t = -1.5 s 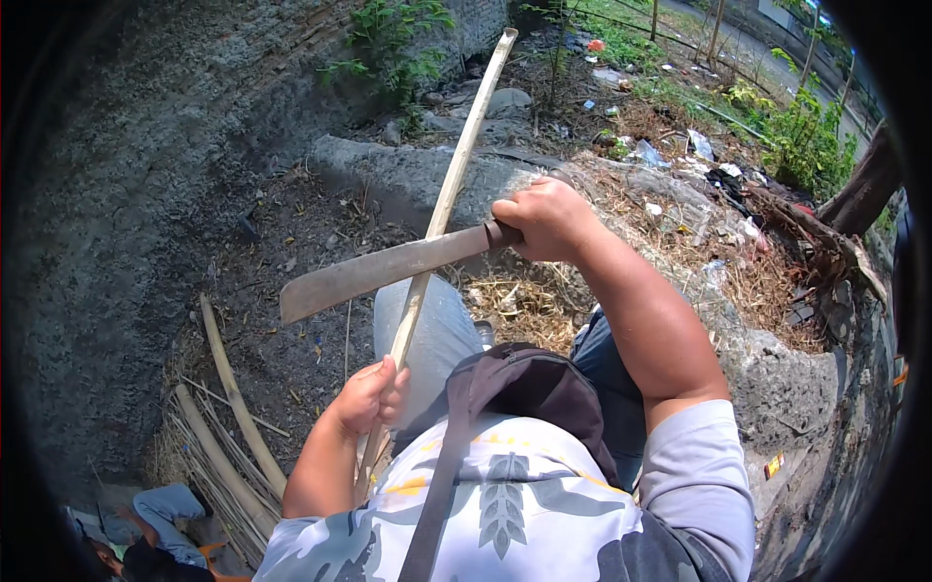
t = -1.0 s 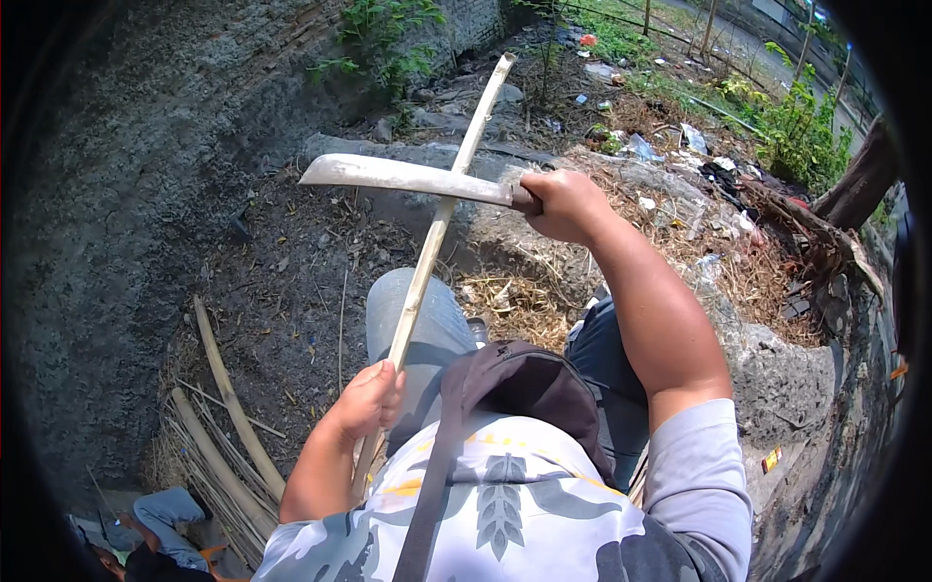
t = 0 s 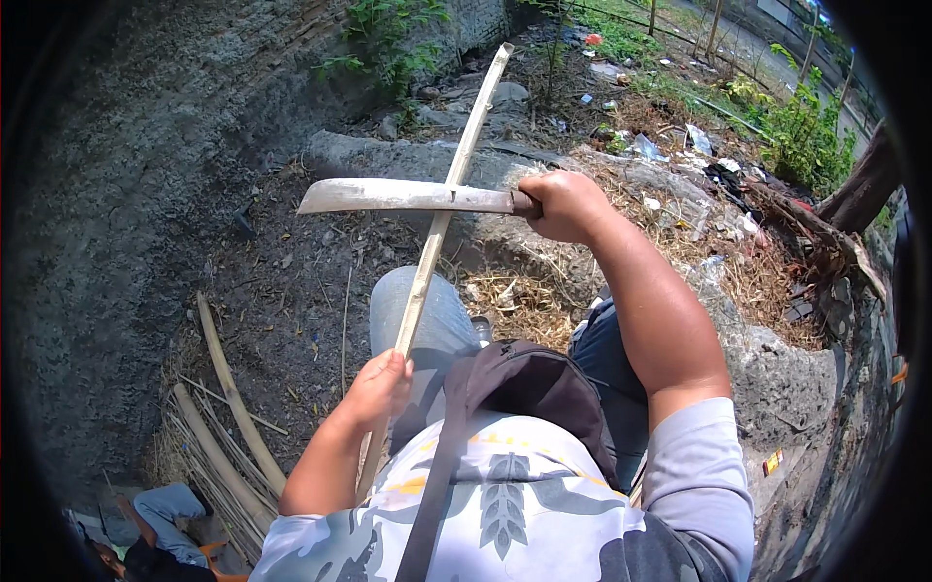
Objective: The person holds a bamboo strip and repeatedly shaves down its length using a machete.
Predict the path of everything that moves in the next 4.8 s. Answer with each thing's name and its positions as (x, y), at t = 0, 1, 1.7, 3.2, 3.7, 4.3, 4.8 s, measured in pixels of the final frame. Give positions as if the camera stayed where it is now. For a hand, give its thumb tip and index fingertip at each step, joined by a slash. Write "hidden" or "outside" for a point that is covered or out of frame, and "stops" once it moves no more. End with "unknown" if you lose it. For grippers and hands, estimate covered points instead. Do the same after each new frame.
machete with brown handle: (434, 196) (435, 211) (430, 206) (469, 155) (446, 202) (443, 213) (422, 256)
long pale bamboo strip: (427, 265) (415, 266) (412, 251) (420, 270) (440, 276) (442, 257) (438, 248)
left hand: (396, 350)/(407, 376) (392, 340)/(403, 357) (394, 320)/(405, 342) (391, 364)/(399, 385) (403, 351)/(415, 378) (412, 336)/(418, 360) (406, 321)/(417, 352)
right hand: (533, 216)/(534, 207) (539, 217)/(531, 208) (531, 218)/(528, 208) (560, 201)/(556, 190) (540, 214)/(540, 208) (547, 215)/(543, 206) (519, 239)/(515, 227)

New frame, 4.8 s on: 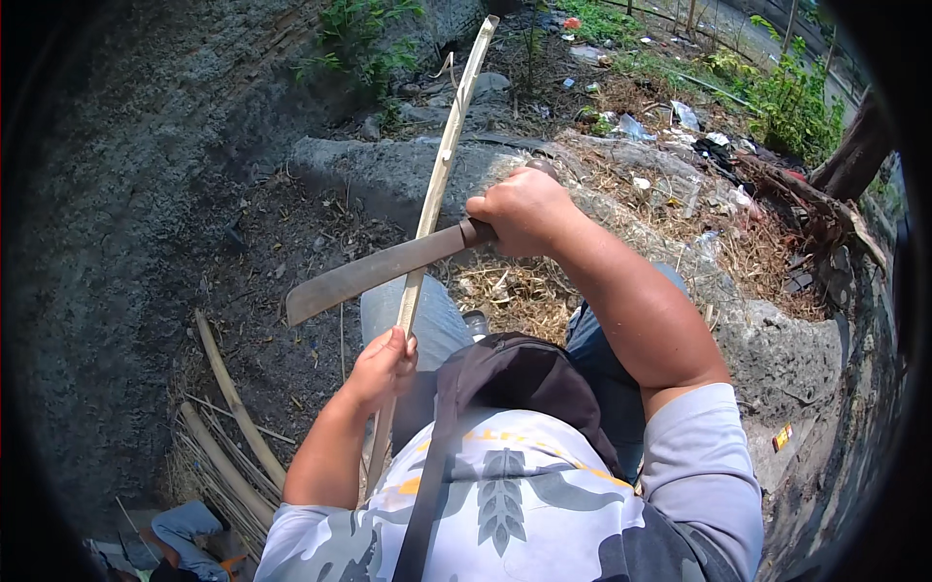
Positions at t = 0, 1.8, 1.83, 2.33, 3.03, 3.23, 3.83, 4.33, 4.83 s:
machete with brown handle: (405, 258) (403, 250) (405, 235) (435, 170) (421, 187) (407, 256) (417, 241) (468, 165) (442, 180)
long pale bamboo strip: (421, 247) (373, 274) (376, 270) (382, 295) (385, 289) (391, 288) (411, 287) (408, 301) (410, 284)
left hand: (395, 324)/(409, 354) (365, 344)/(376, 368) (364, 346)/(376, 369) (370, 381)/(378, 401) (374, 383)/(377, 400) (380, 384)/(382, 399) (391, 393)/(388, 406) (380, 402)/(379, 419) (377, 397)/(378, 414)
right hand: (502, 231)/(497, 220) (502, 220)/(505, 207) (504, 214)/(508, 203) (520, 204)/(532, 188) (520, 215)/(522, 204) (506, 236)/(503, 224) (513, 226)/(514, 215) (551, 201)/(552, 190) (542, 194)/(543, 182)

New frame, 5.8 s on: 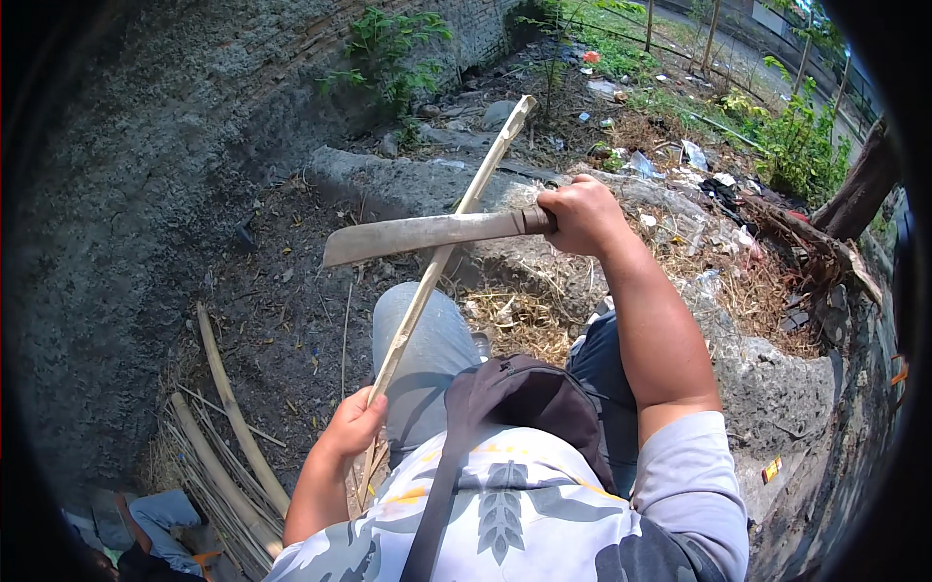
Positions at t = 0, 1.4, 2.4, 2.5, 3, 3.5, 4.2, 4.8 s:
machete with brown handle: (451, 228) (590, 146) (554, 152) (553, 151) (553, 141) (499, 157) (508, 179) (445, 249)
long pale bamboo strip: (424, 291) (397, 281) (424, 294) (426, 296) (385, 304) (379, 279) (451, 269) (434, 282)
left hand: (383, 396)/(387, 411) (366, 394)/(364, 411) (378, 401)/(368, 398) (376, 405)/(363, 402) (354, 394)/(353, 403) (348, 362)/(349, 374) (407, 331)/(408, 352) (407, 327)/(397, 350)
right hand: (550, 228)/(554, 218) (591, 205)/(604, 214) (579, 220)/(597, 222) (579, 218)/(596, 218) (548, 208)/(562, 214) (535, 230)/(548, 228) (573, 248)/(565, 235) (529, 268)/(527, 257)

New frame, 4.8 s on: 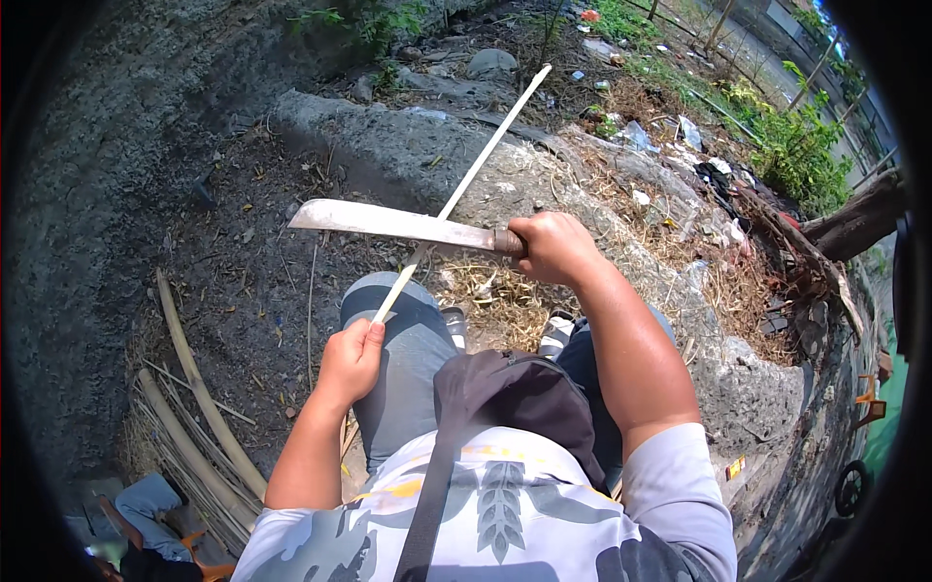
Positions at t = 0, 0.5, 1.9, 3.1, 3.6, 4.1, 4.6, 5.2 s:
machete with brown handle: (425, 228) (432, 210) (429, 224) (486, 140) (426, 262) (504, 134) (563, 111) (453, 213)
long pale bamboo strip: (411, 268) (405, 267) (410, 256) (411, 249) (421, 244) (412, 255) (410, 249) (422, 264)
right hand: (523, 257)/(521, 244) (522, 259)/(519, 244) (526, 250)/(529, 237) (569, 204)/(564, 192) (526, 251)/(520, 241) (563, 208)/(568, 196) (589, 187)/(600, 183) (542, 220)/(548, 213)

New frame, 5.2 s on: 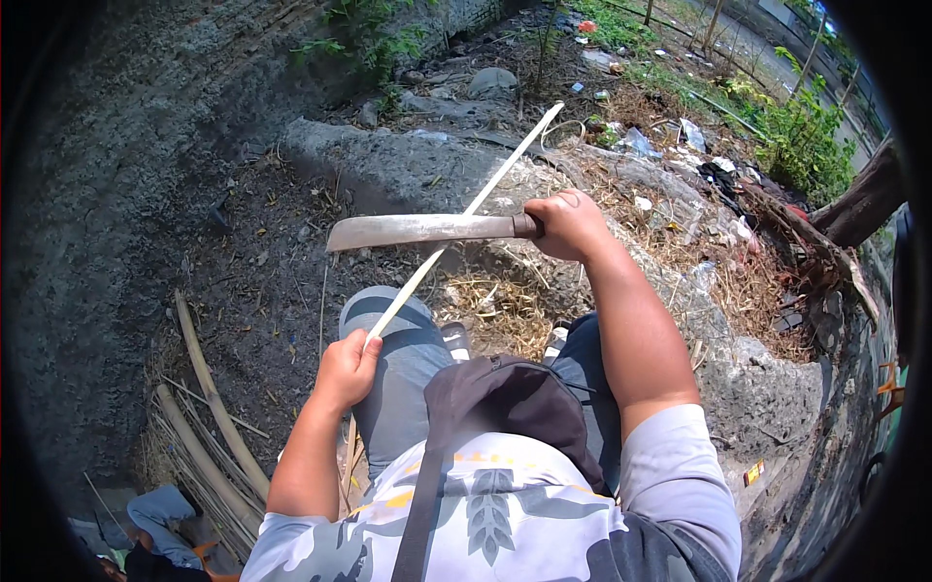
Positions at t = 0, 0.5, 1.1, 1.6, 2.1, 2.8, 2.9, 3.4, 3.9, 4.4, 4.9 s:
machete with brown handle: (447, 227) (660, 169) (608, 145) (603, 114) (482, 116) (443, 224) (459, 195) (431, 253) (435, 221) (445, 215) (445, 191)
long pale bamboo strip: (418, 276) (430, 261) (426, 246) (436, 255) (430, 250) (416, 275) (416, 279) (414, 289) (412, 282) (413, 282) (410, 270)
right hand: (534, 229)/(539, 222) (621, 187)/(624, 195) (579, 185)/(585, 195) (566, 162)/(572, 181) (532, 193)/(553, 189) (523, 242)/(535, 230) (535, 226)/(548, 214) (512, 260)/(523, 247) (525, 241)/(531, 230) (531, 243)/(532, 231) (530, 228)/(530, 218)

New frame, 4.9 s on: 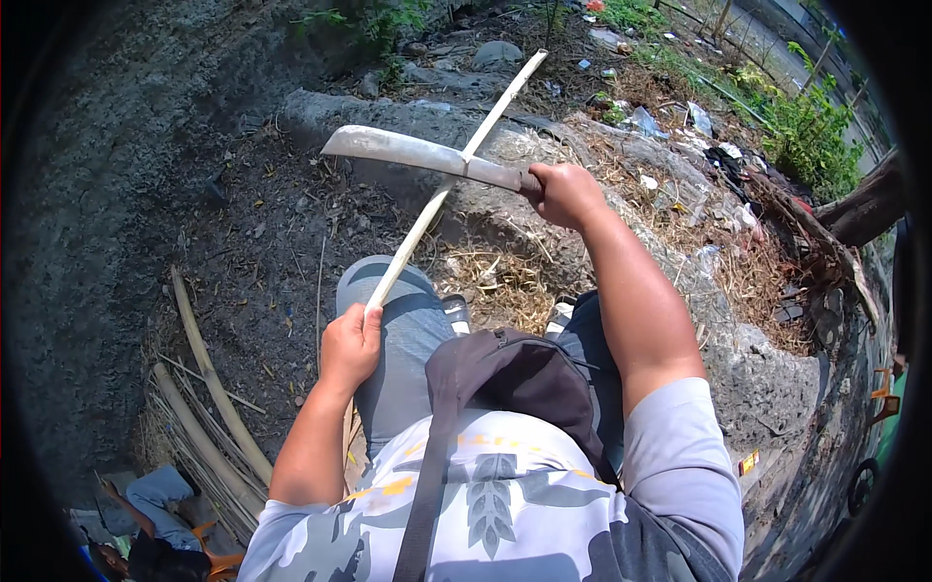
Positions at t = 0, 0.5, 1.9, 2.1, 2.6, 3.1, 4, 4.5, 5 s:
machete with brown handle: (447, 160) (424, 235) (460, 139) (429, 224) (464, 135) (529, 98) (526, 100) (482, 138) (442, 190)
long pale bamboo strip: (411, 240) (410, 256) (413, 235) (413, 246) (422, 226) (423, 231) (412, 217) (415, 226) (405, 235)
left hand: (379, 308)/(369, 325) (380, 307)/(367, 327) (377, 307)/(367, 327) (375, 314)/(364, 332) (375, 312)/(362, 330) (372, 311)/(363, 329) (365, 309)/(364, 327) (352, 323)/(348, 343) (343, 340)/(340, 360)
right hand: (534, 200)/(535, 189) (511, 227)/(513, 218) (531, 194)/(543, 184) (515, 218)/(528, 206) (539, 191)/(548, 182) (573, 174)/(581, 169) (562, 180)/(579, 178) (561, 187)/(569, 178) (540, 201)/(545, 192)

